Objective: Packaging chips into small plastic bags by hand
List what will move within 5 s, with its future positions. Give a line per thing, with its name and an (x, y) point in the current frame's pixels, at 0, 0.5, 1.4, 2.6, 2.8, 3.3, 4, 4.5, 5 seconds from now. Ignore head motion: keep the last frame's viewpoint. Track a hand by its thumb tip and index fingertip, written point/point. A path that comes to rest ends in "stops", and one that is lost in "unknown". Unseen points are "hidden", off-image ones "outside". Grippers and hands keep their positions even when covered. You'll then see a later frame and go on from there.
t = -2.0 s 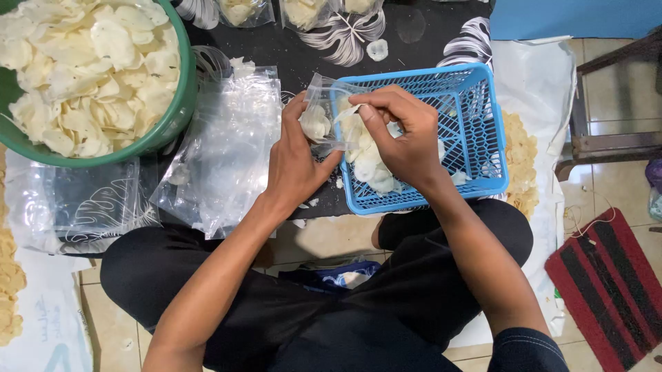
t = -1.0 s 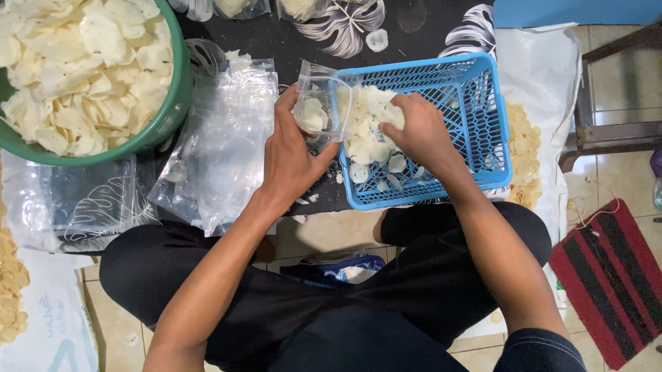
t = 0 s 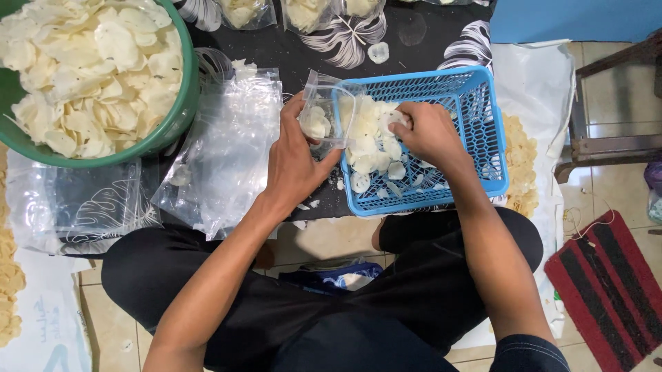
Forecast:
small clear plastic bag with chips: (327, 114) (328, 113) (337, 123) stops
small bunch of pale chips: hidden hidden hidden hidden hidden hidden (385, 107) (407, 78) (344, 113)
right hand: (397, 131)/(398, 121) (381, 123)/(386, 116) (375, 112)/(377, 84) (399, 88)/(395, 69) (405, 93)/(408, 79) (396, 107)/(370, 78) (387, 114)/(389, 107) (417, 85)/(412, 73) (364, 109)/(350, 93)

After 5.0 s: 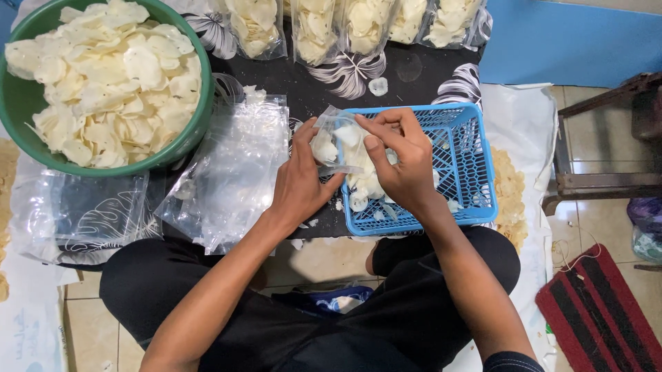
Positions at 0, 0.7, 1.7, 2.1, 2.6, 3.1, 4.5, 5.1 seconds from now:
right hand: (368, 133)/(355, 118) (384, 145)/(382, 142) (372, 127)/(368, 116) (409, 100)/(395, 96) (367, 136)/(369, 132) (402, 108)/(404, 99) (331, 148)/(325, 122) (335, 150)/(326, 143)

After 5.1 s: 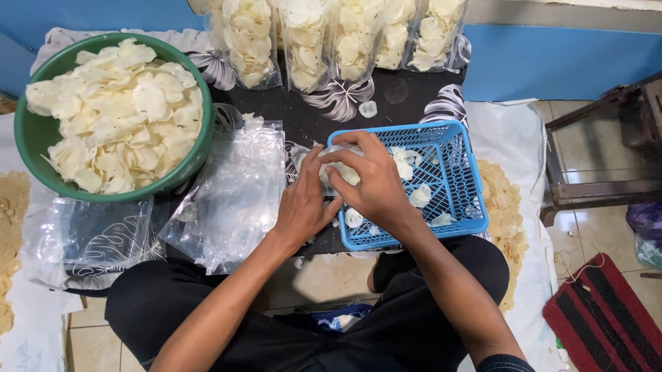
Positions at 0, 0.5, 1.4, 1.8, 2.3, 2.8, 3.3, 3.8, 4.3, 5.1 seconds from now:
small clear plastic bag with chips: (329, 172) (329, 160) (327, 155) (327, 157) (332, 161) (332, 161) (332, 160) (333, 160) (330, 158) (330, 156)
large round pale chip: hidden hidden hidden (378, 140) (360, 146) (356, 149) (329, 159) hidden hidden hidden
left hand: (339, 192)/(325, 156) (336, 184)/(313, 149) (334, 180)/(306, 146) (334, 181)/(307, 147) (337, 185)/(313, 150) (336, 184)/(314, 150) (337, 187)/(316, 151) (336, 186)/(313, 149) stops
right hand: (330, 168)/(322, 162) (341, 155)/(344, 145) (354, 176)/(354, 168) (377, 131)/(380, 129) (353, 141)/(355, 143) (348, 144)/(354, 138) (338, 144)/(346, 129) (371, 149)/(355, 135) (355, 190)/(360, 172) (355, 189)/(365, 165)

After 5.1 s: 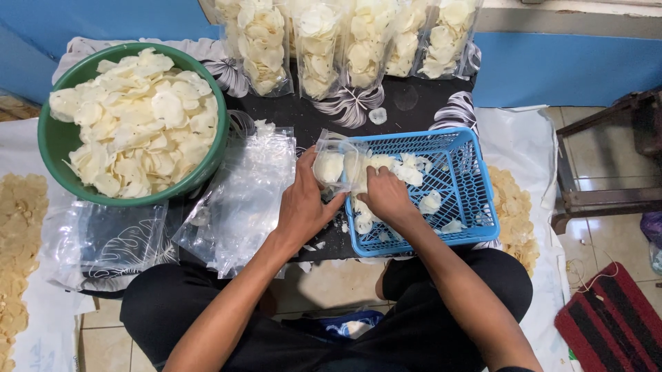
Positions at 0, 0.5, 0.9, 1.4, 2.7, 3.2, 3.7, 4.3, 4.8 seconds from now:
right hand: (362, 196)/(372, 172) (363, 195)/(375, 168) (364, 190)/(373, 170) (368, 189)/(373, 181) (382, 144)/(374, 139) (416, 176)/(424, 157) (370, 181)/(371, 172) (374, 165)/(374, 155) (376, 151)/(376, 140)

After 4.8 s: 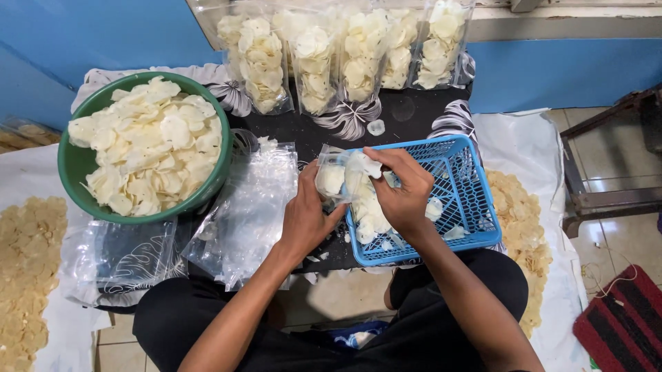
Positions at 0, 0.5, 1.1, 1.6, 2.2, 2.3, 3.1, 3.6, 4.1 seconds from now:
small pale chip: (370, 166) (350, 162) hidden hidden hidden hidden hidden hidden hidden
left hand: (345, 201)/(321, 168) (345, 200)/(321, 168) (344, 200)/(319, 166) (342, 199)/(319, 166) (343, 200)/(320, 167) (343, 199)/(320, 168) (346, 202)/(322, 169) (340, 197)/(307, 164) (333, 196)/(307, 166)
right hand: (366, 159)/(365, 148) (353, 166)/(352, 168) (384, 192)/(393, 157) (367, 195)/(374, 170) (373, 182)/(372, 181) (375, 176)/(372, 175) (375, 156)/(371, 149) (382, 157)/(369, 159) (375, 160)/(376, 152)

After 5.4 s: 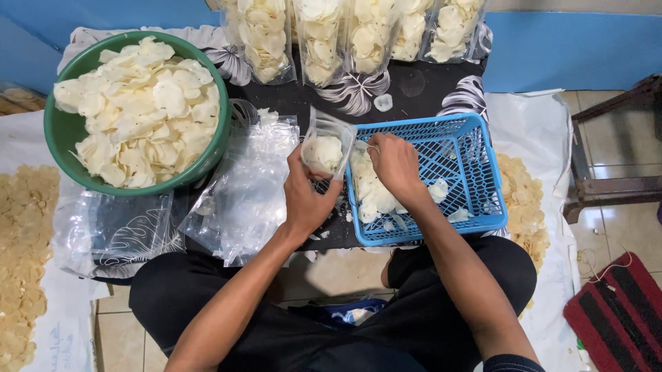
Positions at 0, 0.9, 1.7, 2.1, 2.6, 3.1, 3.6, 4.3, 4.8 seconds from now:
small clear plastic bag with chips: (327, 147) (337, 148) (339, 148) (333, 144) (332, 143) (335, 143) (341, 146) stops
left hand: (338, 173)/(307, 140) (343, 181)/(322, 144) (344, 183)/(324, 145) (339, 178)/(306, 137) (341, 180)/(317, 139) (343, 176)/(318, 139) (346, 181)/(326, 141) stops
right hand: (372, 151)/(371, 145) (353, 140)/(356, 131) (362, 133)/(368, 136) (387, 121)/(382, 133) (422, 177)/(428, 173) (378, 164)/(387, 143) (380, 160)/(374, 149) (370, 170)/(369, 162) (371, 165)/(370, 160)

